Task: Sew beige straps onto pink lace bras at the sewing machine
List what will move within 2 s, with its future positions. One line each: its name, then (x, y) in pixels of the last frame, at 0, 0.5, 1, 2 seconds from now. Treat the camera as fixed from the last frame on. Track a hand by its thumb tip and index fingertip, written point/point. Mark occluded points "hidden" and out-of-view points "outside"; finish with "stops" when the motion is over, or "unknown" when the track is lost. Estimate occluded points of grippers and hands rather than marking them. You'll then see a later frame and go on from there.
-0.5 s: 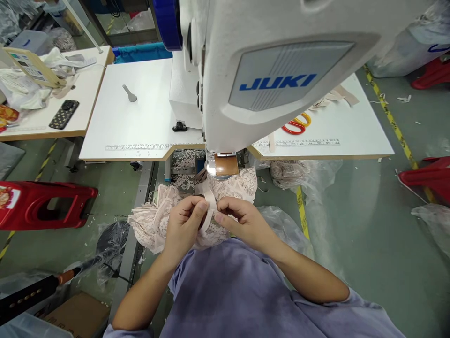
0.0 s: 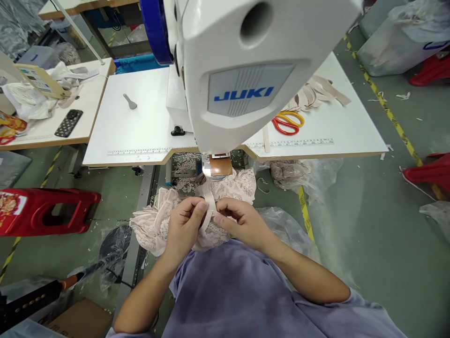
pink lace bra with beige strap: (210, 228) (283, 250) (231, 205) (233, 211)
left hand: (205, 202)/(208, 211) (254, 247)/(246, 255) (182, 192)/(180, 190) (227, 206)/(226, 205)
right hand: (210, 214)/(217, 219) (323, 184)/(321, 198) (394, 147)/(384, 159) (233, 204)/(230, 206)

